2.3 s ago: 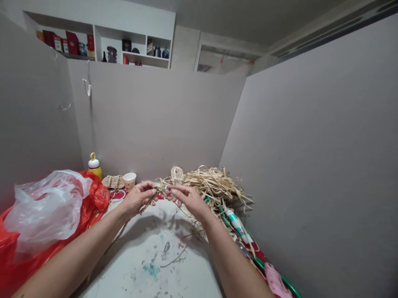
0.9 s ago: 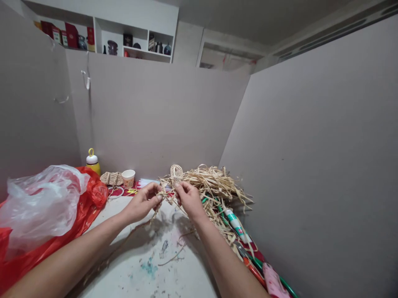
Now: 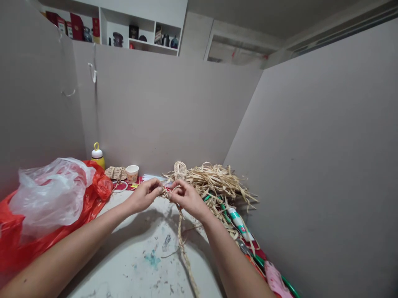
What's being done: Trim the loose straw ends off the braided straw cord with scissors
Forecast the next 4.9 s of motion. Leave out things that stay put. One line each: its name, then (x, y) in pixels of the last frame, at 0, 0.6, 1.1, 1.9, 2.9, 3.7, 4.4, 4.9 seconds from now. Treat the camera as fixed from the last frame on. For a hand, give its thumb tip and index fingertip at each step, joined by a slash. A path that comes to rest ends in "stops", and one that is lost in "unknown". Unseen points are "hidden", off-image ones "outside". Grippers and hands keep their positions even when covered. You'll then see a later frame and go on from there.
braided straw cord: (179, 217) (173, 220) (172, 218) (168, 220) (170, 214) (159, 204) (182, 199) (194, 199)
left hand: (164, 189)/(164, 193) (166, 188)/(164, 188) (166, 194)/(164, 196) (165, 193)/(161, 195) (159, 185)/(157, 185) (150, 173)/(149, 167) (168, 202)/(173, 192) (174, 225)/(174, 222)
right hand: (169, 195)/(170, 190) (168, 194)/(172, 197) (167, 194)/(171, 199) (164, 203)/(169, 201) (169, 196)/(166, 190) (163, 197)/(161, 198) (196, 171)/(194, 177) (229, 163)/(218, 171)

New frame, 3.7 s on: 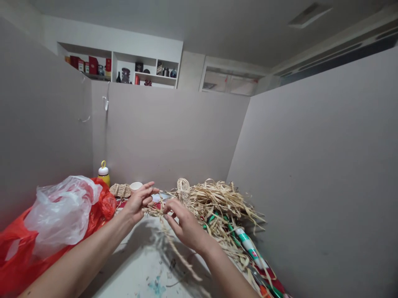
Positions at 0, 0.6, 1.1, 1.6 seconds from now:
braided straw cord: (163, 222) (186, 217) (197, 217) (195, 203)
left hand: (154, 190)/(153, 184) (172, 220)/(177, 210) (179, 246)/(179, 243) (193, 243)/(192, 228)
right hand: (167, 215)/(165, 215) (197, 188)/(197, 195) (225, 181)/(217, 188) (235, 183)/(225, 189)

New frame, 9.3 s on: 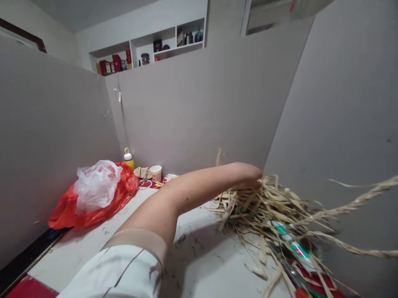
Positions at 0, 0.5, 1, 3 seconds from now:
left hand: (252, 185)/(257, 187) (227, 163)/(233, 160) (187, 189)/(186, 177) (173, 173)/(173, 172)

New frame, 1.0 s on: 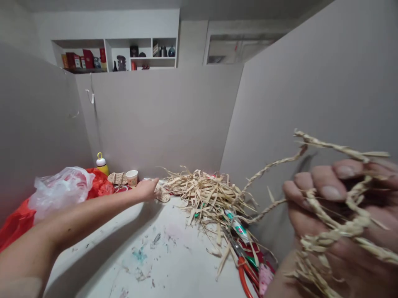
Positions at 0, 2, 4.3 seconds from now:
braided straw cord: (339, 228) (282, 214) (235, 203)
oval woven straw sole: (162, 195) (157, 190) (165, 215)
left hand: (161, 193)/(160, 181) (148, 178)/(148, 178) (144, 179)/(158, 176)
right hand: (358, 161)/(357, 179) (304, 169)/(300, 176) (179, 186)/(183, 196)

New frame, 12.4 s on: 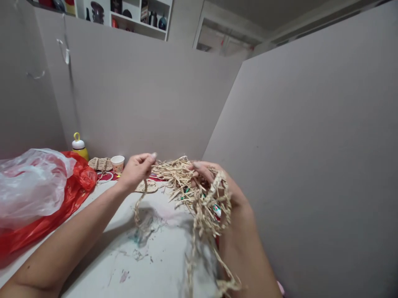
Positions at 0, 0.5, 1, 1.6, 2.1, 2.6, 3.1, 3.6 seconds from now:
braided straw cord: (208, 207) (157, 206) (144, 213) (121, 186) (124, 191) stops
pink glue gun: hidden hidden hidden (234, 250) (234, 249) (234, 248) (245, 256) (266, 252)
left hand: (157, 156)/(154, 168) (136, 153)/(134, 144) (146, 170)/(148, 175) (112, 155)/(109, 155) (188, 233)/(188, 231) (171, 221)/(163, 238) (221, 269)/(224, 268) (223, 257)/(223, 254)
right hand: (194, 166)/(186, 175) (179, 167)/(182, 172) (176, 193)/(170, 185) (200, 179)/(197, 176) (183, 171)/(183, 166) (238, 246)/(234, 243) (253, 268)/(245, 258) (274, 273)/(269, 250)

